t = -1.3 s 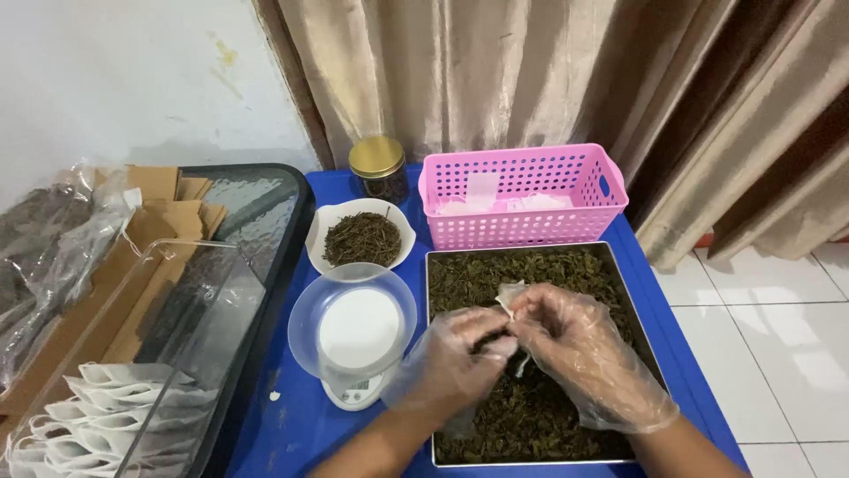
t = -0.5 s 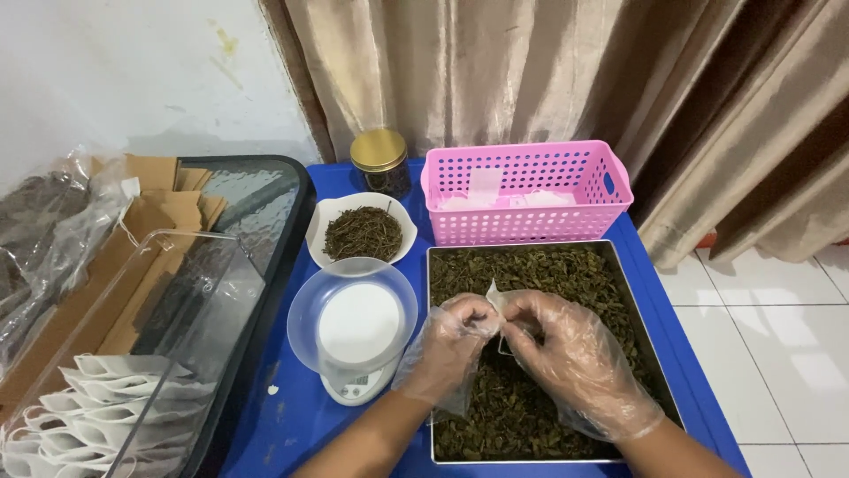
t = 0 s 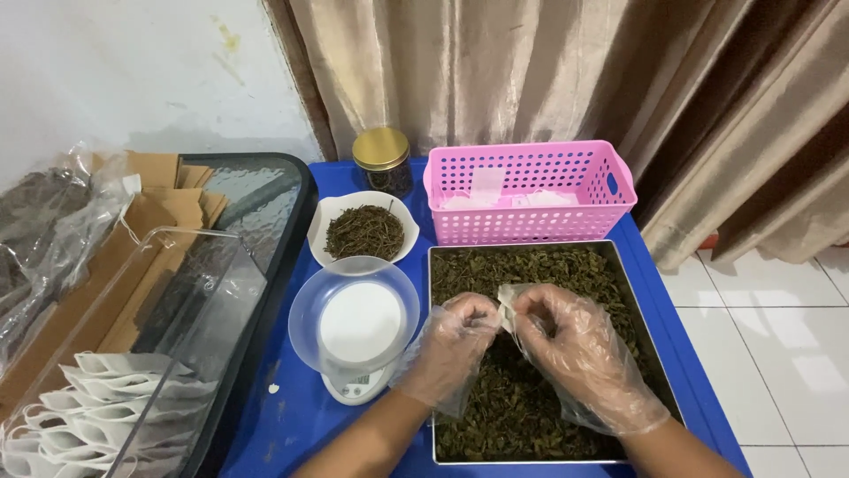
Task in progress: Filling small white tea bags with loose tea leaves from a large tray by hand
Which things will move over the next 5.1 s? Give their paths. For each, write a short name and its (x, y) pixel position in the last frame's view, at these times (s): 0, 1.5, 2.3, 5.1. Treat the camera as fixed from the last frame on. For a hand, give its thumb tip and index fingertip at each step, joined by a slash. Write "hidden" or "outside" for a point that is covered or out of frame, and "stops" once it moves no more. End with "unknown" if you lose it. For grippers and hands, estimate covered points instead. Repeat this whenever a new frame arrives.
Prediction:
small white tea bag: (504, 316) (504, 330) (493, 336) (463, 305)
left hand: (497, 321)/(499, 324) (500, 324)/(498, 327) (497, 344)/(504, 338) (483, 316)/(485, 303)
right hand: (519, 317)/(515, 322) (525, 330)/(504, 311) (530, 338)/(498, 327) (524, 360)/(509, 348)

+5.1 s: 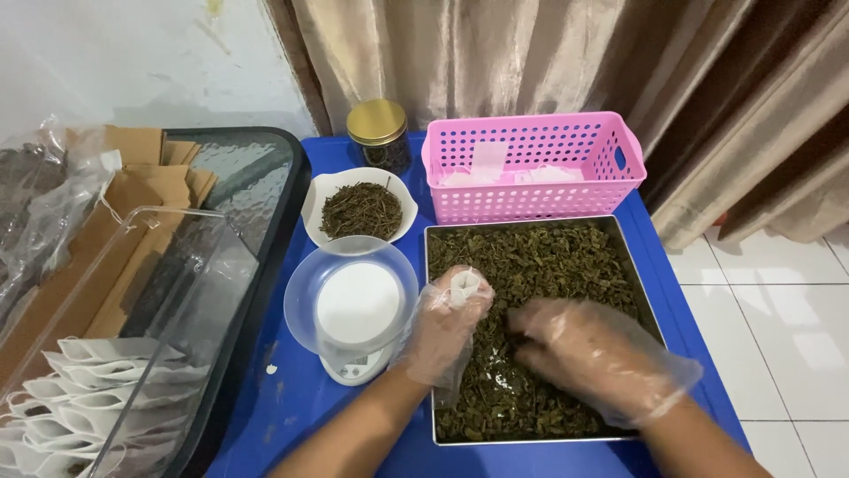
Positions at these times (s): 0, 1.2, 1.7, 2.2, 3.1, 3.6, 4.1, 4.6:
small white tea bag: (464, 288) (496, 315) (496, 315) (494, 319) (492, 311) (499, 291) (500, 295) (506, 318)
left hand: (485, 300)/(487, 287) (524, 324)/(514, 318) (522, 323)/(514, 320) (522, 330)/(511, 329) (506, 333)/(519, 309) (500, 299)/(505, 303) (509, 316)/(510, 282) (529, 346)/(537, 293)
right hand: (526, 344)/(511, 332) (525, 299)/(519, 292) (527, 300)/(517, 299) (513, 309)/(505, 308) (513, 315)/(500, 307) (512, 308)/(503, 288) (514, 306)/(498, 292) (535, 308)/(509, 315)

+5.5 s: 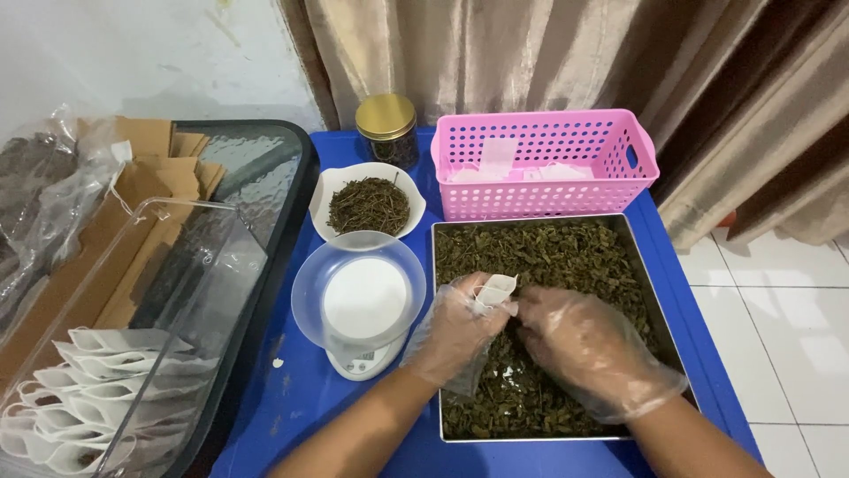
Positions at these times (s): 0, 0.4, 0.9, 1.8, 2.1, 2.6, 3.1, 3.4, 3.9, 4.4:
small white tea bag: (495, 292) (499, 296) (504, 304) (505, 303) (497, 300) (495, 298) (504, 308) stops
left hand: (512, 303)/(510, 296) (515, 312)/(513, 300) (523, 319)/(518, 310) (521, 321)/(525, 301) (513, 314)/(521, 300) (512, 309)/(514, 296) (522, 323)/(520, 313) stops
right hand: (526, 324)/(519, 316) (537, 287)/(520, 299) (534, 300)/(516, 284) (527, 303)/(512, 294) (523, 297)/(509, 277) (545, 338)/(528, 327) (525, 301)/(513, 299) (522, 311)/(508, 298) (532, 315)/(501, 302) (515, 317)/(500, 305)

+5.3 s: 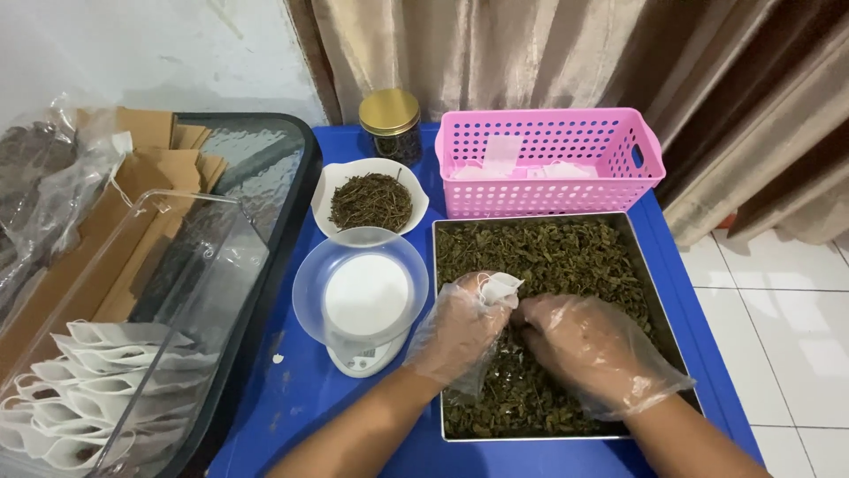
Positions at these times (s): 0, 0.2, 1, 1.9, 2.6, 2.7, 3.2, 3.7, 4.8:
small white tea bag: (499, 289) (500, 291) (510, 302) (512, 306) (511, 296) (511, 295) (509, 295) (509, 296) (499, 286)
left hand: (507, 307)/(508, 297) (513, 305)/(510, 295) (525, 316)/(519, 301) (522, 324)/(527, 313) (517, 299)/(522, 289) (513, 306)/(519, 289) (516, 288)/(524, 285) (510, 295)/(528, 283) (505, 299)/(509, 278)
right hand: (531, 330)/(525, 333) (533, 306)/(523, 298) (539, 289)/(538, 276) (534, 298)/(520, 282) (528, 294)/(519, 283) (527, 295)/(520, 277) (528, 298)/(516, 285) (524, 310)/(514, 296) (546, 323)/(526, 314)

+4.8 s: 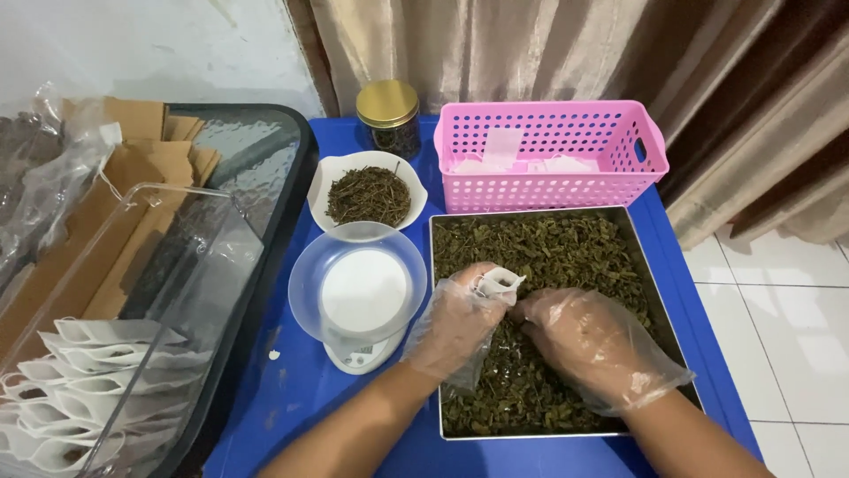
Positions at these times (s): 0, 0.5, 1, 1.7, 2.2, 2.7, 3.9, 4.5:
left hand: (506, 297)/(509, 276) (518, 301)/(515, 284) (519, 313)/(521, 295) (512, 291)/(505, 269) (500, 288)/(496, 264) (487, 282)/(497, 265) (507, 300)/(509, 282) (508, 309)/(516, 289)
right hand: (546, 322)/(527, 313) (540, 274)/(534, 258) (538, 289)/(518, 281) (531, 291)/(533, 278) (526, 334)/(508, 321) (573, 278)/(555, 267) (533, 278)/(534, 267) (528, 284)/(528, 275)

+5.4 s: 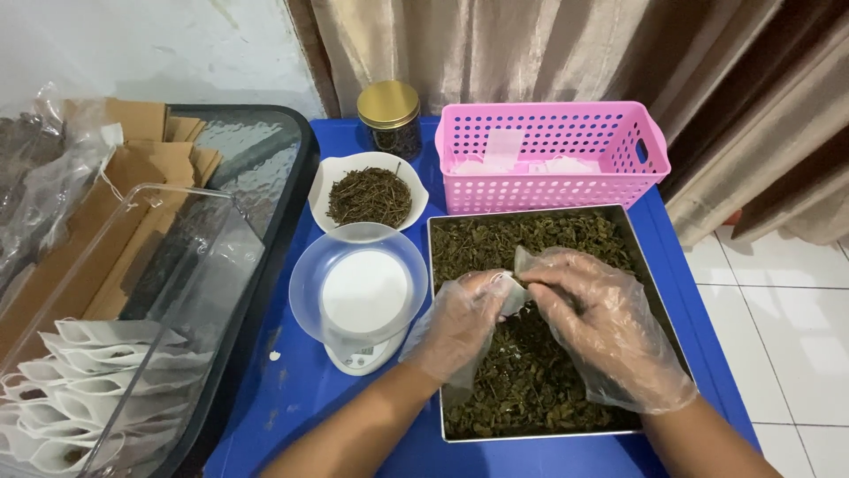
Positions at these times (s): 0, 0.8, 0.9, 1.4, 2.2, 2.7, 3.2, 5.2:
small white tea bag: (509, 292) (514, 296) (513, 297) (505, 295) (504, 291) (508, 294) (505, 299) (331, 297)
left hand: (508, 280)/(509, 276) (514, 285)/(513, 286) (513, 287)/(510, 291) (504, 283)/(504, 288) (501, 285)/(506, 286) (503, 281)/(505, 287) (509, 290)/(510, 290) (489, 416)/(485, 384)
right hand: (528, 288)/(515, 275) (542, 287)/(512, 277) (542, 289)/(510, 278) (518, 320)/(504, 298) (518, 310)/(510, 299) (544, 302)/(518, 298) (507, 325)/(503, 318) (485, 302)/(478, 308)

